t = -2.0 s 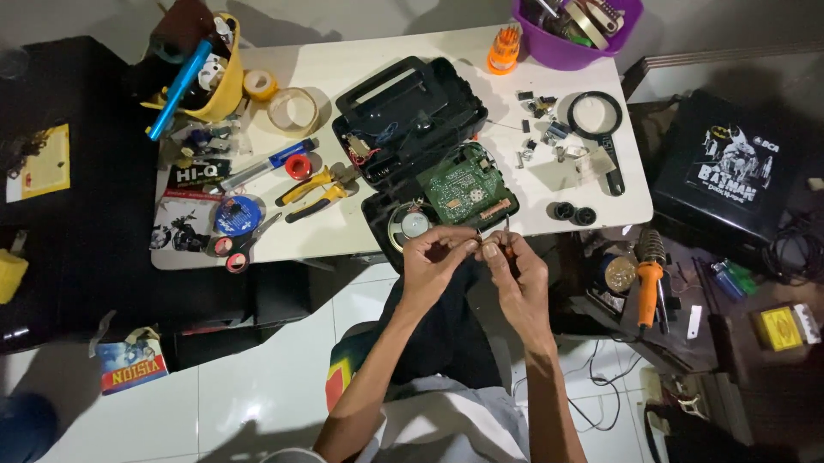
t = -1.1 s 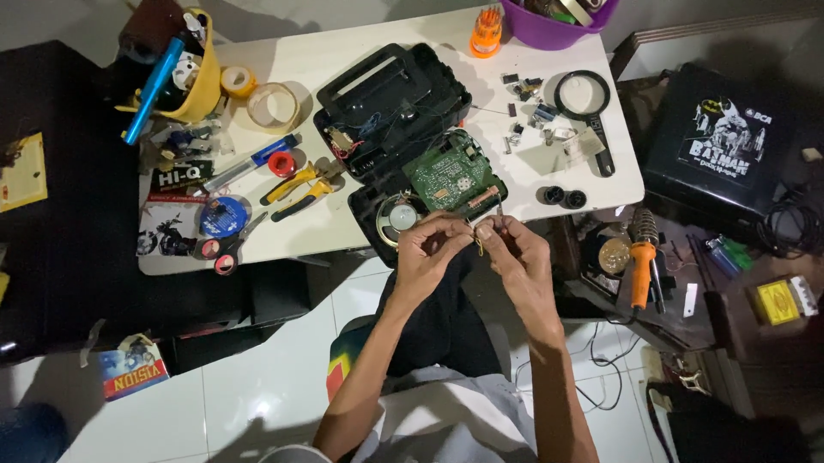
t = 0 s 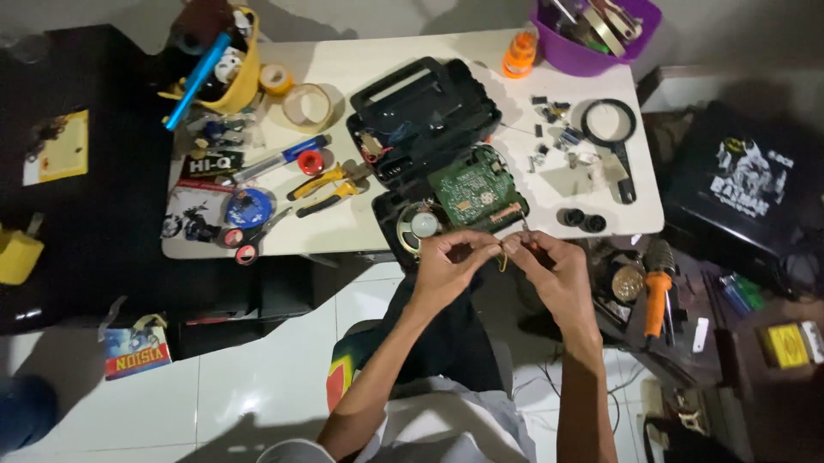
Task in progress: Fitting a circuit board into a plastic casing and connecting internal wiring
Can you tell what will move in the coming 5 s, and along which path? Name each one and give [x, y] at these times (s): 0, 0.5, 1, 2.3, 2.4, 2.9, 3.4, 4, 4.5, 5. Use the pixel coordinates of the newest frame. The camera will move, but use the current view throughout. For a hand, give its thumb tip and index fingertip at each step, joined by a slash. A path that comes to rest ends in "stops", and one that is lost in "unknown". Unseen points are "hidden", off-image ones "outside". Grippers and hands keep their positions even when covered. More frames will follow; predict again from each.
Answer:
small orange-handled screwdriver: [529, 239] [530, 242] [527, 243] [532, 247] [531, 247] [530, 263] [532, 254] [538, 257] [547, 253] [544, 249]

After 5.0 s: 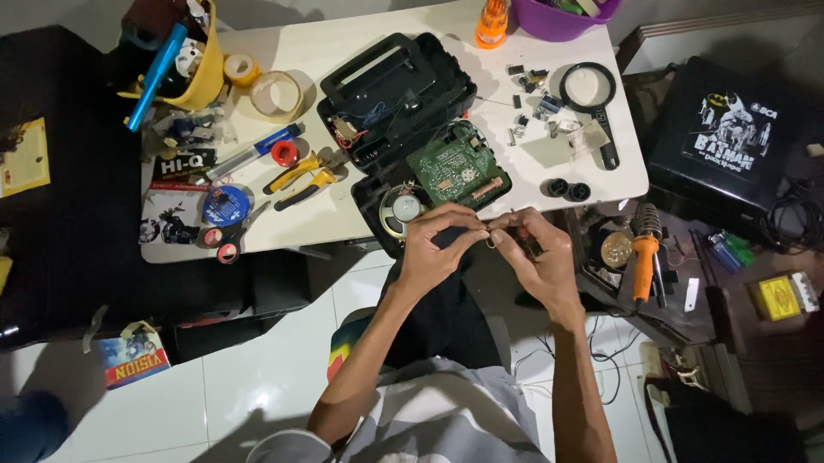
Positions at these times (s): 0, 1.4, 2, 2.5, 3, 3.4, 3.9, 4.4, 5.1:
short yellow wire: [491, 240] [484, 246] [489, 247] [487, 243] [490, 244] [488, 247] [486, 245] [474, 239] [474, 230]
small orange-handled screwdriver: [521, 229] [515, 215] [517, 216] [523, 225] [527, 218] [521, 210] [523, 210] [514, 203] [516, 215]
left hand: [483, 227]/[485, 225] [480, 229]/[484, 230] [485, 233]/[486, 235] [481, 225]/[484, 225] [483, 228]/[487, 226] [486, 229]/[490, 227] [485, 229]/[489, 229] [482, 220]/[484, 221] [473, 209]/[476, 208]
right hand: [494, 231]/[492, 227] [491, 235]/[496, 234] [495, 236]/[497, 232] [492, 227]/[499, 244] [495, 231]/[504, 234] [496, 232]/[500, 229] [500, 230]/[500, 223] [494, 225]/[498, 216] [484, 211]/[487, 211]

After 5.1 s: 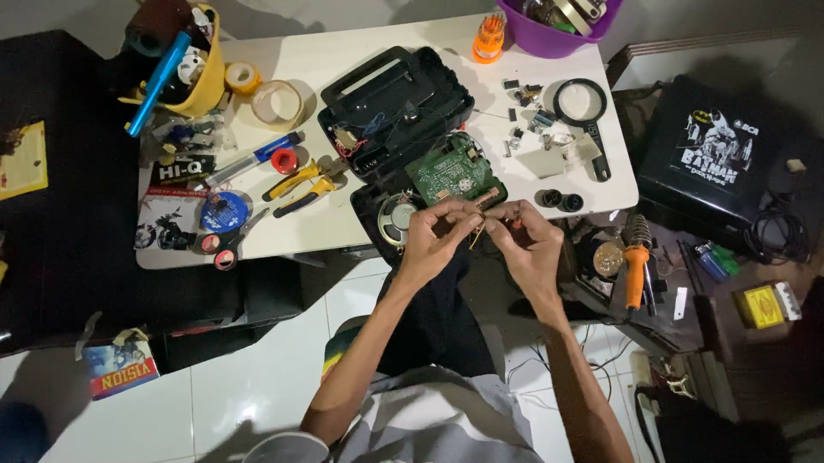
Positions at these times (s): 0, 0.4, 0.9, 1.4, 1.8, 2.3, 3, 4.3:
right hand: [486, 218]/[490, 218] [491, 221]/[487, 224] [493, 220]/[489, 221] [488, 219]/[490, 225] [488, 222]/[493, 222] [489, 224]/[493, 217] [486, 236]/[492, 231] [483, 229]/[501, 245]

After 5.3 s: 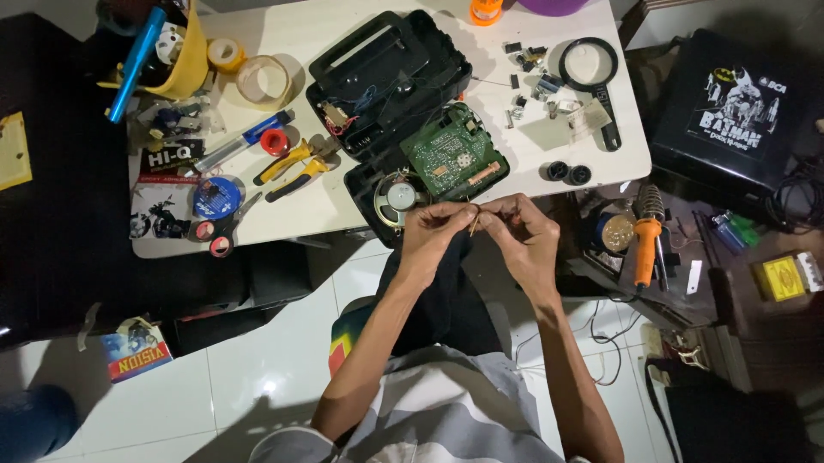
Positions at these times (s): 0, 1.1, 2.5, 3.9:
short yellow wire: [474, 224] [474, 221] [475, 221] [448, 203]
left hand: [477, 213]/[475, 211] [475, 216]/[476, 212] [477, 215]/[477, 209] [445, 195]/[445, 193]
right hand: [476, 214]/[477, 215] [479, 218]/[483, 213] [492, 216]/[489, 210] [447, 208]/[452, 197]

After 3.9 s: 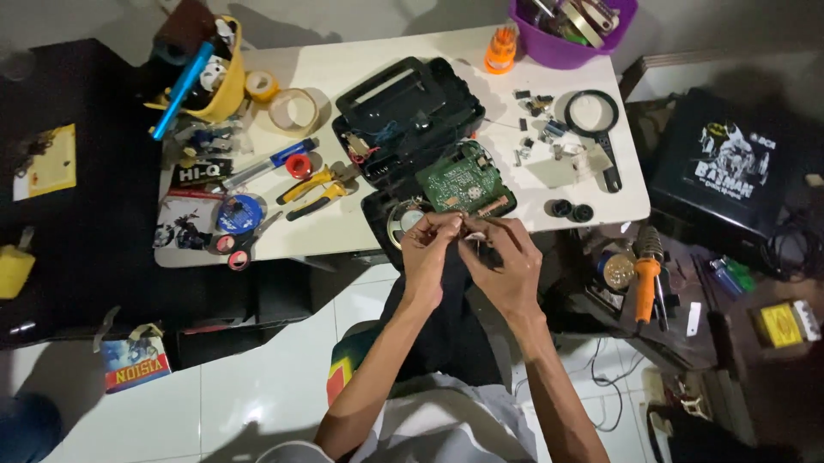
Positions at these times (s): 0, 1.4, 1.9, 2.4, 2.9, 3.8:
left hand: [459, 222]/[459, 220] [447, 217]/[447, 211] [448, 212]/[447, 204] [452, 216]/[451, 209] [456, 199]/[456, 194] [469, 193]/[467, 191]
right hand: [461, 232]/[466, 222] [453, 222]/[451, 209] [455, 218]/[453, 205] [461, 214]/[457, 202] [476, 210]/[480, 194] [496, 225]/[482, 199]

